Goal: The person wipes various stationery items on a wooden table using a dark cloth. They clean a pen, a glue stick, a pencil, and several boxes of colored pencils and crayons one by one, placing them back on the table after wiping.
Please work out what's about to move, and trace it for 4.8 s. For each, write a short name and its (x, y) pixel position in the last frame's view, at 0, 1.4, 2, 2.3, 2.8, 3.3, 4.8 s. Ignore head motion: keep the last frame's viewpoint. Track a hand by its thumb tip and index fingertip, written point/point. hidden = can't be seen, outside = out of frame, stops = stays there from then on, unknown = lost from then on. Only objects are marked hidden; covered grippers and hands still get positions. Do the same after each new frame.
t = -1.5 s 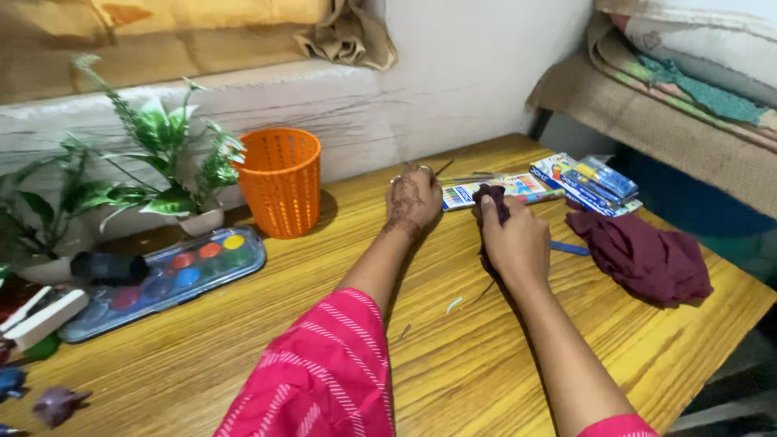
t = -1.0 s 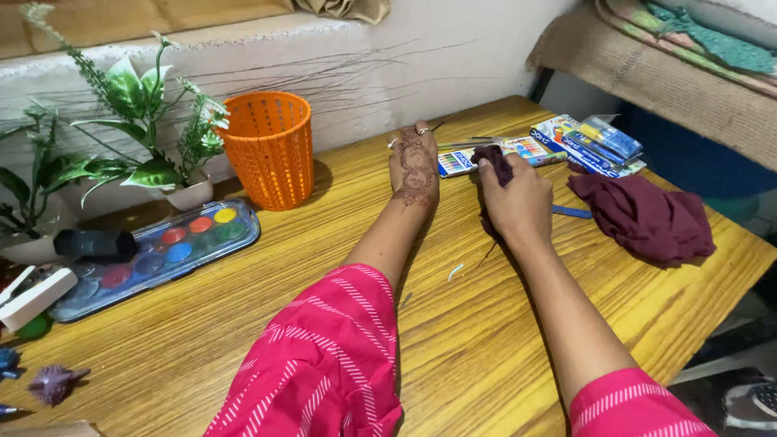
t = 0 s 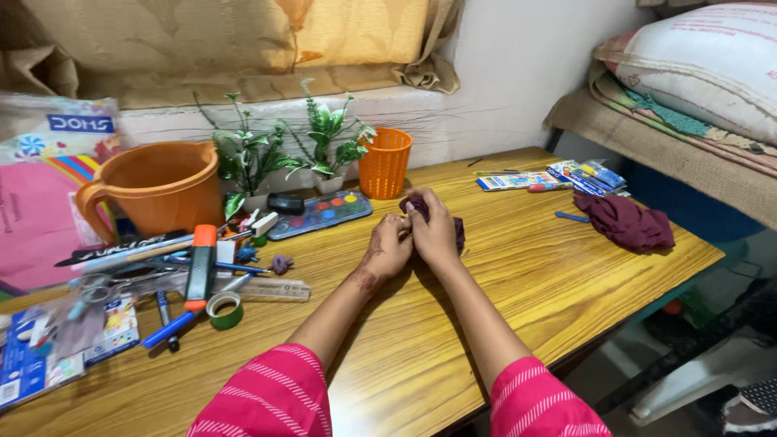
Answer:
dark maroon wiping cloth: (432, 216) (414, 207) (394, 212) (396, 222) (396, 218) (395, 215) (425, 255)
small white and silver pen: (404, 222) (397, 218) (384, 209) (376, 202) (378, 203) (377, 196) hidden
left hand: (413, 229)/(413, 223) (399, 216)/(408, 210) (384, 209)/(400, 205) (377, 206)/(391, 198) (378, 208)/(391, 199) (379, 212)/(389, 202) (284, 207)/(269, 195)
right hand: (411, 203)/(417, 188) (404, 198)/(408, 194) (388, 215)/(390, 183) (375, 243)/(384, 186) (380, 235)/(382, 185) (386, 218)/(387, 199) (430, 212)/(429, 210)

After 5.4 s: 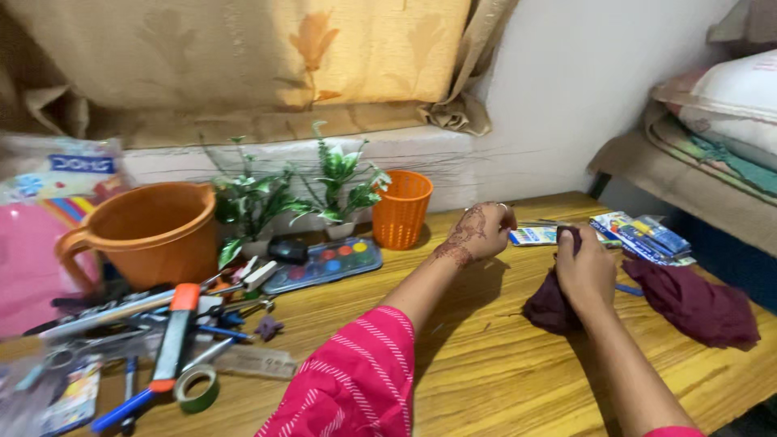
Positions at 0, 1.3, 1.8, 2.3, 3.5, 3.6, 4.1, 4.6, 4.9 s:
dark maroon wiping cloth: (552, 297) (553, 312) (517, 335) (514, 335) (502, 332) (498, 327) (505, 337) (513, 355) (513, 349)
thin pen refill: (540, 223) (481, 240) (443, 282) (429, 309) (424, 300) (400, 284) (423, 292) (211, 259) hidden
left hand: (503, 230)/(512, 227) (488, 259)/(483, 240) (439, 310)/(441, 293) (427, 313)/(436, 306) (411, 284)/(407, 276) (380, 269)/(375, 257) (424, 291)/(427, 263) (238, 258)/(235, 234) (189, 289)/(193, 271)
right hand: (564, 232)/(571, 229) (487, 292)/(498, 231) (443, 326)/(445, 285) (445, 321)/(460, 311) (466, 319)/(482, 310) (480, 317)/(494, 310) (430, 336)/(447, 319) (433, 354)/(453, 343) (435, 351)/(458, 340)

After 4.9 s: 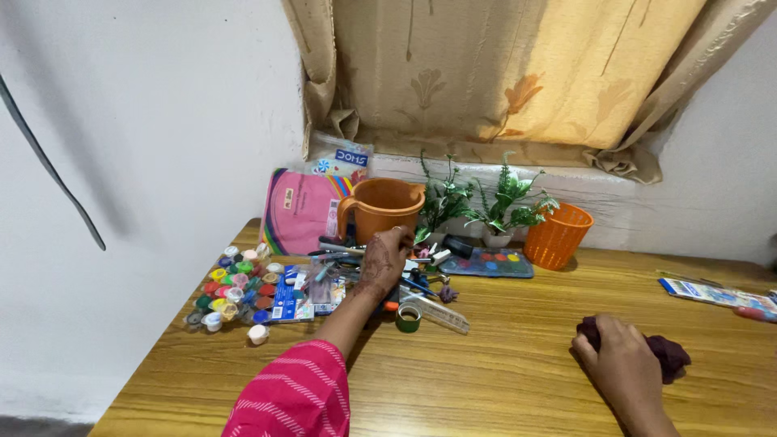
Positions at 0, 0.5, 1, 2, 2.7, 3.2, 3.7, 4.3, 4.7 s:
dark maroon wiping cloth: (649, 351) (661, 345) (666, 335) (699, 311) (696, 313) (697, 316) (681, 275) (617, 301) (610, 300)
clear pen with yellow ends: (687, 277) (687, 277) (687, 277) (687, 277) (687, 277) (693, 266) (628, 243) (548, 256) (537, 245)
left hand: (407, 249)/(411, 239) (443, 242)/(446, 237) (633, 291)/(640, 284) (666, 266)/(675, 265) (690, 272)/(700, 260) (672, 267)/(677, 264) (600, 238)/(602, 236) (552, 265)/(548, 256) (533, 231)/(532, 232)
right hand: (576, 337)/(597, 335) (581, 330)/(602, 326) (680, 301)/(695, 304) (722, 277)/(739, 273) (715, 281)/(733, 281) (716, 282)/(734, 282) (675, 262)/(718, 246) (552, 277)/(567, 263) (545, 273)/(564, 261)

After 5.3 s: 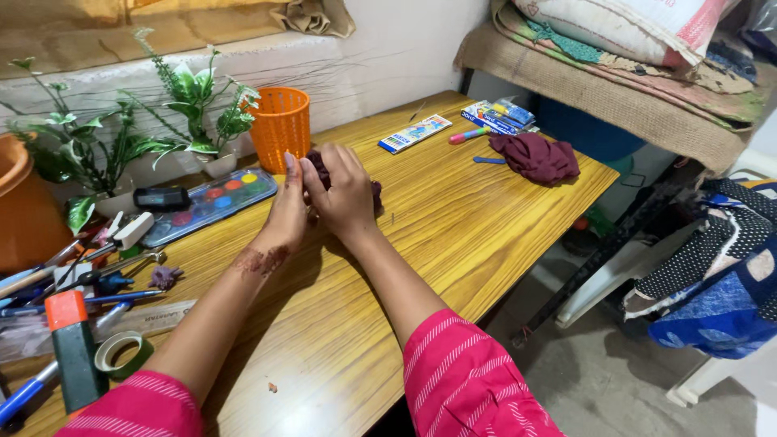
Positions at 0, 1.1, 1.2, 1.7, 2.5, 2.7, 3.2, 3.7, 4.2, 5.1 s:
dark maroon wiping cloth: (334, 182) (168, 302) (158, 301) (335, 223) (426, 145) (423, 150) (418, 146) (432, 155) (431, 148) (414, 128)
left hand: (289, 161)/(324, 173) outside outside (169, 194)/(168, 190) (385, 109)/(375, 94) (406, 116)/(401, 111) (407, 110)/(411, 93) (414, 129)/(418, 127) (412, 122)/(408, 120) (409, 92)/(399, 104)
right hand: (301, 160)/(316, 154) outside/(76, 230) outside/(72, 224) (303, 115)/(314, 129) (410, 83)/(418, 92) (400, 99)/(411, 103) (396, 97)/(404, 103) (442, 91)/(439, 107) (440, 89)/(437, 103) (411, 72)/(422, 73)

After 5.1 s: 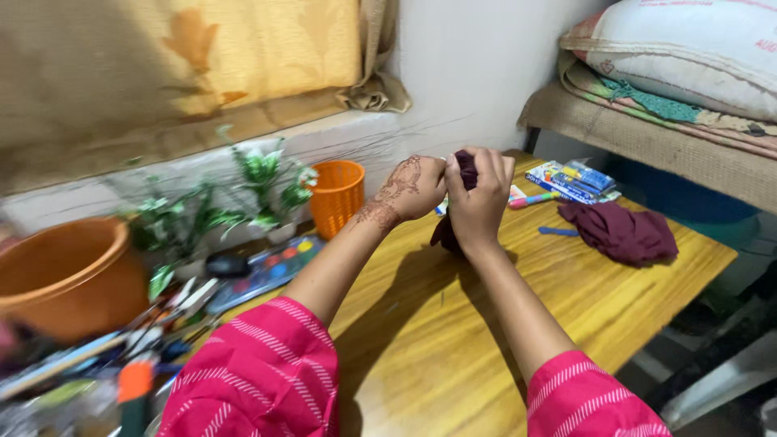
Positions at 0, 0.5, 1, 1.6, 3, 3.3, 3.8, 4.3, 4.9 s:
dark maroon wiping cloth: (454, 212) (387, 320) (368, 343) (367, 326) (364, 326) (358, 321) (163, 409) (170, 413) (416, 261)
thin dark-tipped pen refill: hidden (348, 246) (271, 254) (340, 280) (332, 280) hidden hidden hidden hidden
left hand: (452, 171)/(443, 181) (333, 240)/(335, 233) (256, 239)/(275, 255) (333, 276)/(334, 296) (309, 282)/(313, 288) (250, 249)/(252, 247) outside outside (402, 234)/(418, 211)
right hand: (451, 158)/(463, 157) (382, 216)/(391, 245) (359, 264)/(373, 289) (344, 240)/(353, 244) (361, 245)/(378, 264) (362, 235)/(377, 255) (53, 286)/(107, 286) (89, 280)/(127, 280) (417, 212)/(442, 181)

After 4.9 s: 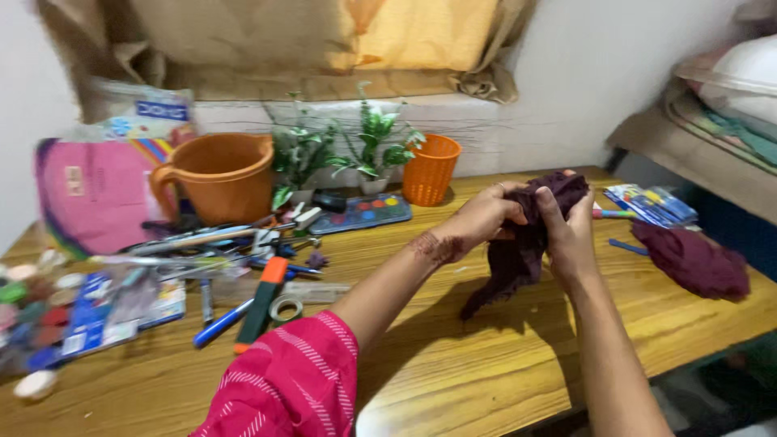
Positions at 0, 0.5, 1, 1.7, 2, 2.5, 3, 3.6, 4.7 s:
dark maroon wiping cloth: (524, 237) (580, 232) (581, 227) (523, 235) (453, 263) (495, 226) (491, 243) (537, 232) (480, 207)
flat blue and white colored pencil box: (550, 210) (550, 210) (592, 179) (502, 258) (478, 262) (433, 287) (440, 270) (467, 268) (441, 266)
left hand: (518, 211)/(531, 196) (540, 209)/(535, 183) (540, 194)/(532, 192) (465, 241)/(477, 241) (405, 227)/(464, 240) (408, 221)/(475, 235) (459, 238)/(479, 228) (483, 260)/(479, 230) (474, 262)/(471, 224)
right hand: (545, 192)/(564, 173) (589, 199)/(626, 192) (585, 197)/(620, 190) (523, 215)/(542, 200) (434, 267)/(460, 250) (474, 224)/(507, 226) (480, 202)/(509, 208) (521, 216)/(533, 214) (461, 206)/(496, 202)

